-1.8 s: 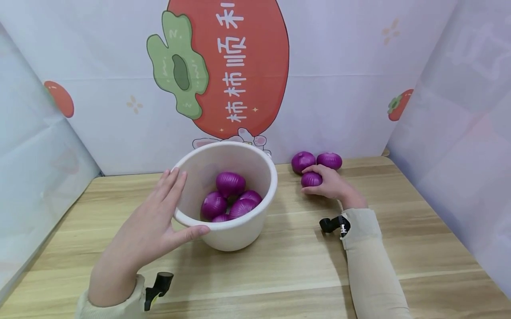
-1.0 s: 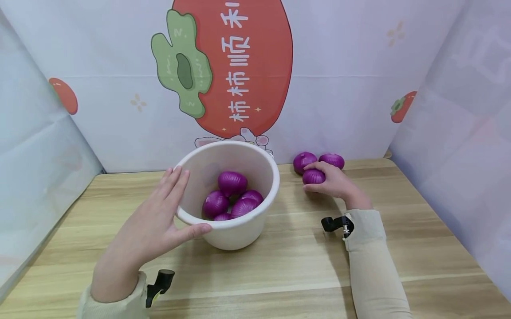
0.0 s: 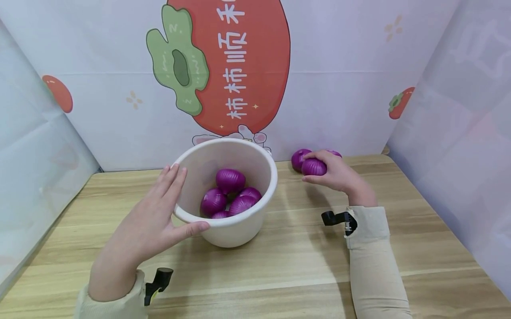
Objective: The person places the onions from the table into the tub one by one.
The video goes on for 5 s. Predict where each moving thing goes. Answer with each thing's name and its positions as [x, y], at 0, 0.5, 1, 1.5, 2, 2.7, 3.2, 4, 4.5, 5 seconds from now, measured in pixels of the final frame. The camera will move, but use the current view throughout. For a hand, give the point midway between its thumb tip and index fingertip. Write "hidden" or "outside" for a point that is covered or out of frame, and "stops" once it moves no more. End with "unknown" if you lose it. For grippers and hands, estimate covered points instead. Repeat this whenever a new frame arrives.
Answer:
purple onion: [315, 168] [315, 165] [316, 164] [316, 162] [316, 161] [316, 160] [314, 160] [300, 162] [290, 166] [281, 170]
right hand: [305, 169] [306, 167] [305, 165] [304, 164] [305, 162] [305, 160] [301, 159] [286, 164] [274, 170] [264, 174]

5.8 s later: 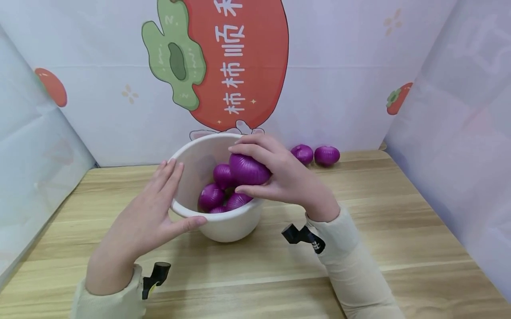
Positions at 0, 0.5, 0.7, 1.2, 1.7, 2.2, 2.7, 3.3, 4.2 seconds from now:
purple onion: [251, 168] [239, 175] [239, 176] [241, 186] [246, 181] stops
right hand: [234, 173] [223, 178] [223, 180] [223, 182] [227, 181] [246, 161] [258, 158] [275, 153] [283, 153]

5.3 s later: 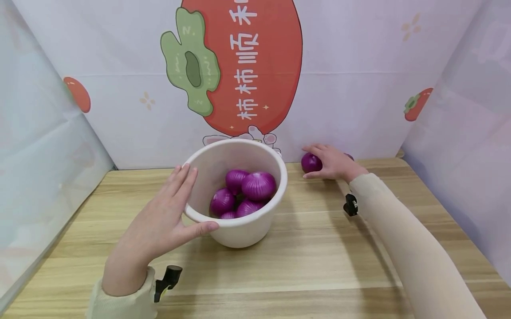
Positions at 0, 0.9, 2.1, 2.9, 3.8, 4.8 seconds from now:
purple onion: [312, 163] [312, 169] [313, 165] [315, 160] [320, 153] [324, 147]
right hand: [304, 163] [308, 170] [309, 167] [311, 161] [316, 153] [318, 147]

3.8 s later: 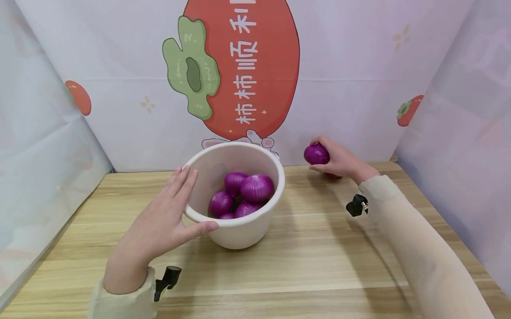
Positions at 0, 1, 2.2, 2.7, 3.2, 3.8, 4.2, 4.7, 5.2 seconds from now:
purple onion: [317, 155] [321, 149] [314, 161] [316, 162] [313, 162] [301, 164] [293, 167] [282, 168] [267, 171]
right hand: [312, 156] [315, 151] [307, 163] [309, 165] [306, 163] [293, 168] [285, 171] [272, 173] [257, 176]

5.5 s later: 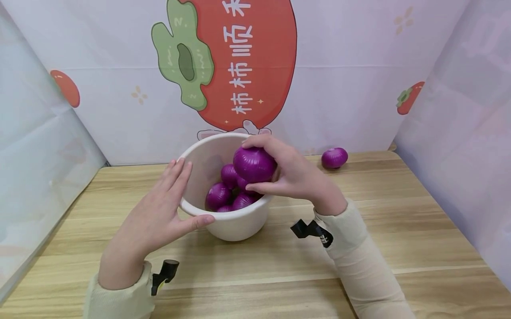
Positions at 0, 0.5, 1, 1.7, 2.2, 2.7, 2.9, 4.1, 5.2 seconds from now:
purple onion: [255, 164] [237, 168] [228, 180] [211, 197] stops
right hand: [244, 170] [227, 174] [217, 187] [216, 185] [216, 183] [224, 183] [227, 183] [272, 149] [300, 145]

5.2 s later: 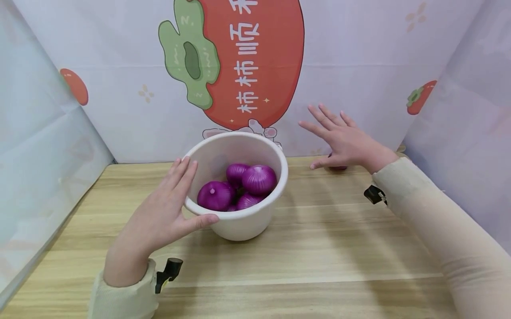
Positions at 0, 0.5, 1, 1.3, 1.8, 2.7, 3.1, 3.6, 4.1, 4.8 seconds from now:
purple onion: [338, 165] [338, 165] [338, 165] [338, 165] [338, 165] [341, 163] [343, 163] [346, 160] [346, 153] [346, 150]
right hand: [306, 144] [315, 149] [324, 153] [328, 155] [333, 160] [335, 166] [337, 166] [340, 162] [338, 156] [339, 153]

